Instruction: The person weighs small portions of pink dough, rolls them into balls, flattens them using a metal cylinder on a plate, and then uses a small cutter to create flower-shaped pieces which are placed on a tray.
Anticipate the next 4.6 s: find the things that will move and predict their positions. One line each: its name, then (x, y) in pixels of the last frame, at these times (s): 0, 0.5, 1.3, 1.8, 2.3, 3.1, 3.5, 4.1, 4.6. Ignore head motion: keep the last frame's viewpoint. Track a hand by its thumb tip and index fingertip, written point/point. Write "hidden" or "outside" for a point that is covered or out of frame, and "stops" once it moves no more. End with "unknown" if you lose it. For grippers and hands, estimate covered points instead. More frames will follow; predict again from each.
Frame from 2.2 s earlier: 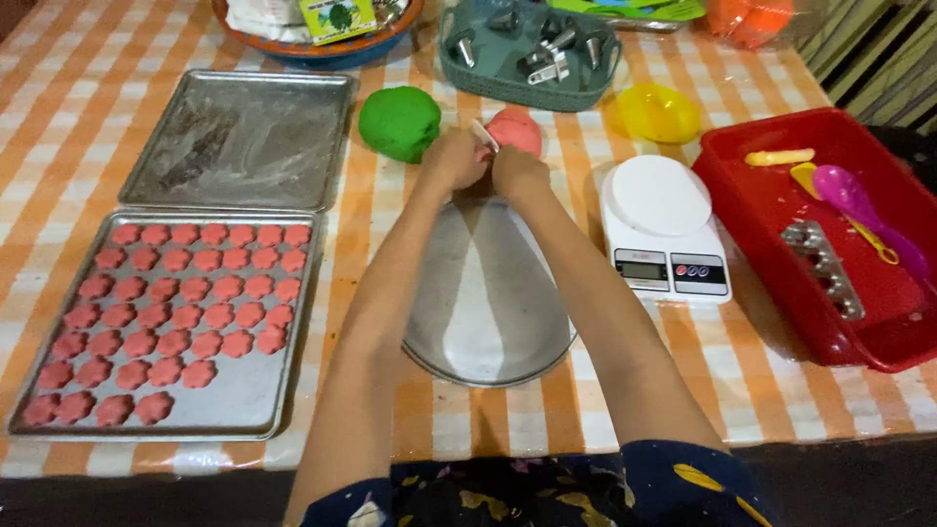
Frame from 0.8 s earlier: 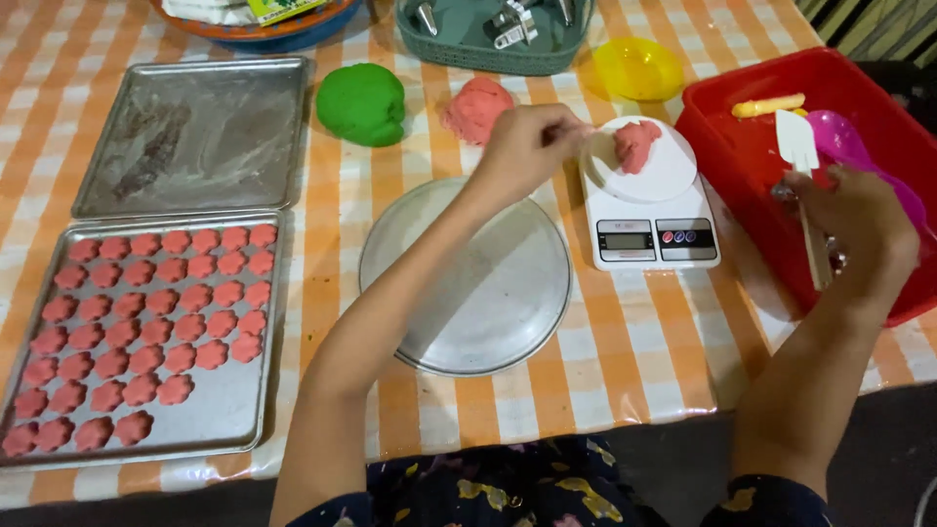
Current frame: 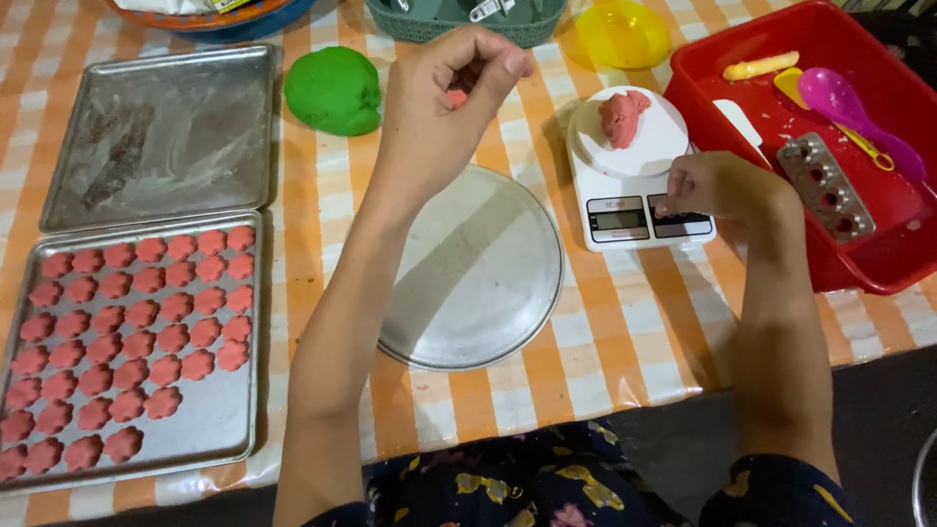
small pink dough portion: (622, 117) (622, 117) (565, 93) (513, 94) (445, 184) (434, 123) (457, 162) (431, 166) (480, 160)
left hand: (516, 52)/(531, 74) (494, 46)/(498, 80) (482, 51)/(496, 30) (508, 74)/(536, 17) (476, 69)/(471, 145) (408, 41)/(450, 77) (427, 43)/(463, 131) (397, 40)/(427, 73) (502, 65)/(489, 134)
right hand: (665, 209)/(677, 202) (664, 216)/(675, 206) (569, 59)/(564, 49) (583, 23)/(540, 48) (542, 20)/(504, 80) (559, 55)/(501, 73) (586, 84)/(513, 150) (529, 60)/(473, 119) outside/(548, 105)

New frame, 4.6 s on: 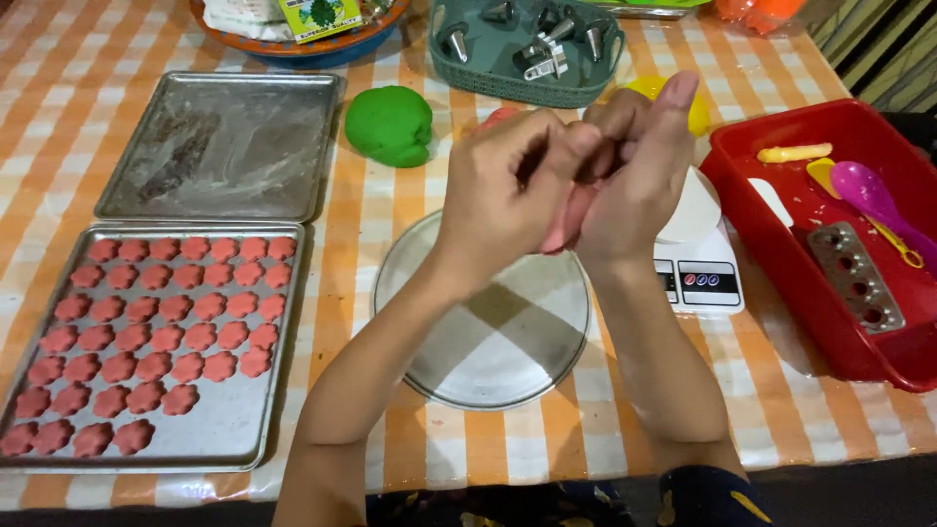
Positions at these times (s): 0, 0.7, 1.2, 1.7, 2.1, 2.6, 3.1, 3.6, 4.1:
small pink dough portion: (571, 214) (527, 196) (515, 206) (566, 172) (509, 146) (521, 210) (525, 209) (545, 187) (545, 186)
left hand: (586, 130)/(558, 188) (521, 83)/(529, 152) (513, 84)/(476, 43) (610, 158)/(579, 152) (466, 66)/(506, 86) (501, 88)/(568, 94) (499, 95)/(526, 102) (536, 90)/(506, 164) (524, 95)/(499, 174)
right hand: (689, 86)/(614, 169) (623, 104)/(567, 178) (553, 111)/(515, 163) (675, 96)/(607, 161) (484, 207)/(515, 151) (582, 113)/(514, 191) (559, 105)/(531, 189) (650, 87)/(591, 106) (633, 134)/(574, 172)

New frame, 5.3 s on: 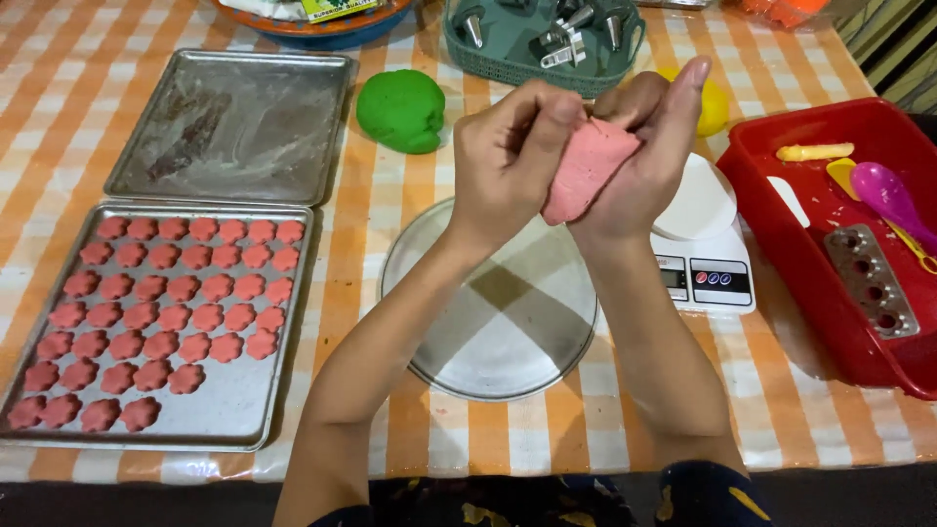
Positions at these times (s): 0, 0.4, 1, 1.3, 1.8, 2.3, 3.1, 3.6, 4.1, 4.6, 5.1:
small pink dough portion: (589, 167) (580, 199) (553, 170) (537, 195) (558, 188) (574, 139) (499, 180) (504, 166) (510, 150) (476, 148) (487, 154)
left hand: (565, 105)/(579, 128) (558, 93)/(582, 125) (473, 91)/(535, 148) (550, 71)/(549, 183) (515, 73)/(554, 138) (534, 74)/(563, 89) (460, 40)/outside (603, 128)/(584, 105) (520, 58)/(552, 64) (448, 26)/(459, 22) (567, 123)/(603, 54)
right hand: (703, 73)/(633, 148) (707, 129)/(594, 143) (653, 109)/(596, 142) (571, 76)/(537, 12) (655, 69)/(602, 56) (672, 91)/(593, 112) (509, 106)/(494, 139) (632, 103)/(586, 157) (634, 73)/(594, 89) (512, 167)/(526, 120) (532, 128)/(548, 114)

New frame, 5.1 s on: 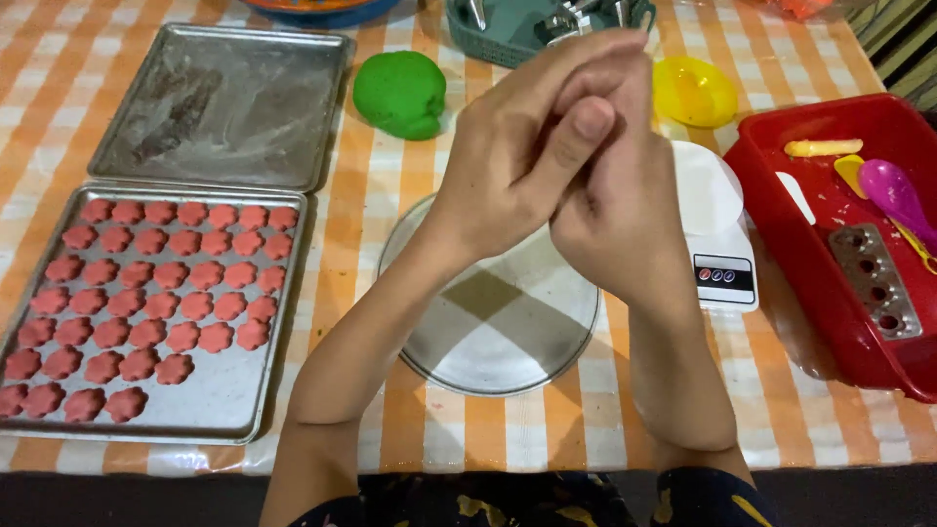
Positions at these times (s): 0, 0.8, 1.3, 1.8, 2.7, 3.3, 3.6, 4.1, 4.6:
small pink dough portion: (501, 144) (519, 156) (512, 187) (548, 110) (502, 146) (535, 267) (498, 250) (520, 249) (524, 261)
left hand: (597, 113)/(634, 37) (507, 30)/(543, 9) (482, 49)/outside (557, 48)/(572, 56) (440, 21)/(488, 10) (481, 348)/(457, 282) (467, 370)/(430, 301) stops
right hand: (553, 117)/(571, 102) (469, 191)/(488, 28) (533, 94)/(531, 157) (632, 39)/outside (504, 109)/(465, 53) (518, 235)/(478, 221) (439, 209)/(436, 187) (504, 216)/(505, 178) (521, 258)/(525, 203)

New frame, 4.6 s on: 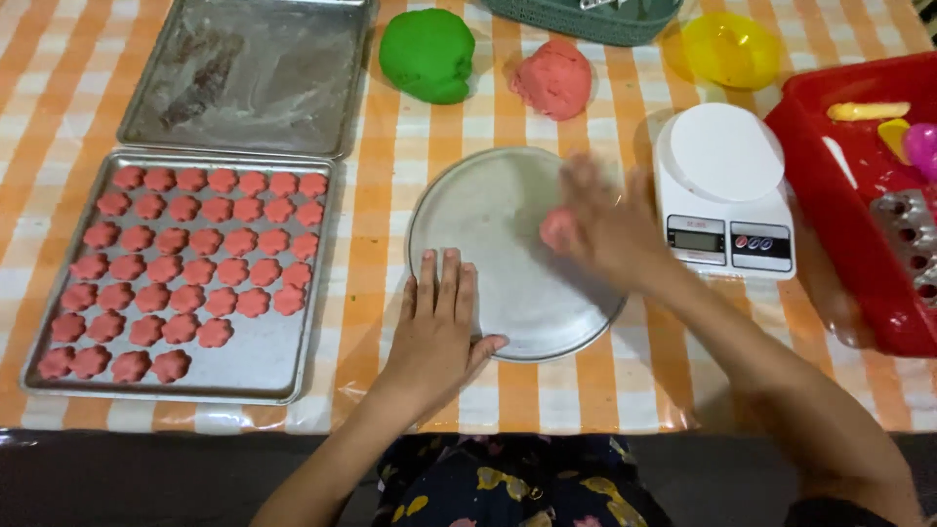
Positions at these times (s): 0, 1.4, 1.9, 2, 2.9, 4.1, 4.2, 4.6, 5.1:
small pink dough portion: (561, 230) (523, 263) (543, 265) (547, 265) (582, 268) hidden hidden (518, 210) (539, 252)
right hand: (558, 227)/(562, 171) (523, 328)/(504, 263) (438, 272)/(429, 205) (473, 314)/(455, 245) (594, 287)/(580, 243) (417, 318)/(404, 237) (457, 355)/(440, 281) (490, 167)/(488, 147) (543, 249)/(527, 218)

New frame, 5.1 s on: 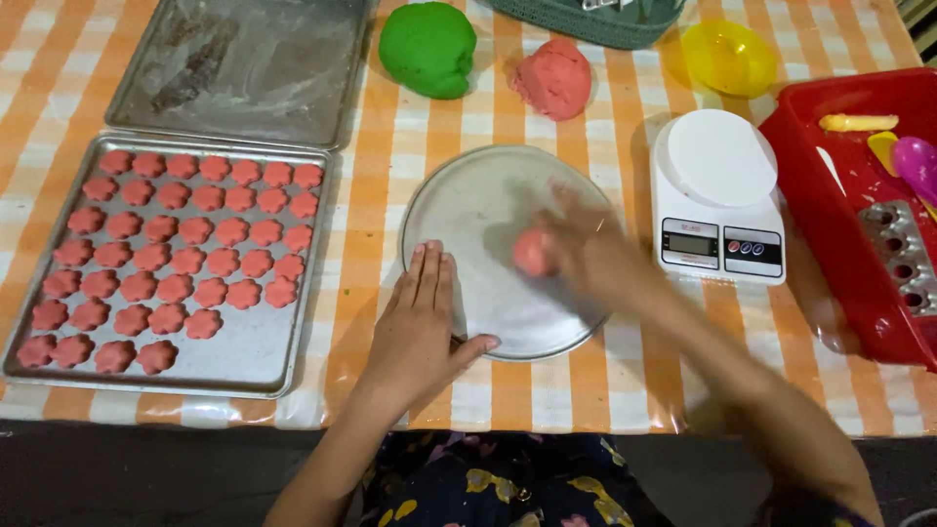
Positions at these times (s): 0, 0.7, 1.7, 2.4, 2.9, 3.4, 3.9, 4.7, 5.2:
small pink dough portion: (534, 252) (497, 247) hidden (511, 217) (521, 248) stops
metal multi-hole flower cutter: (902, 258) (902, 258) (902, 258) (902, 258) (902, 258) (902, 258) (902, 258) (907, 248) (881, 103)
right hand: (540, 248)/(524, 217) (448, 199)/(441, 194) (448, 247)/(454, 200) (483, 201)/(493, 239) (475, 192)/(473, 161) (475, 166)/(445, 174) (524, 133)/(488, 126) (870, 242)/(841, 233) (887, 183)/(893, 164)

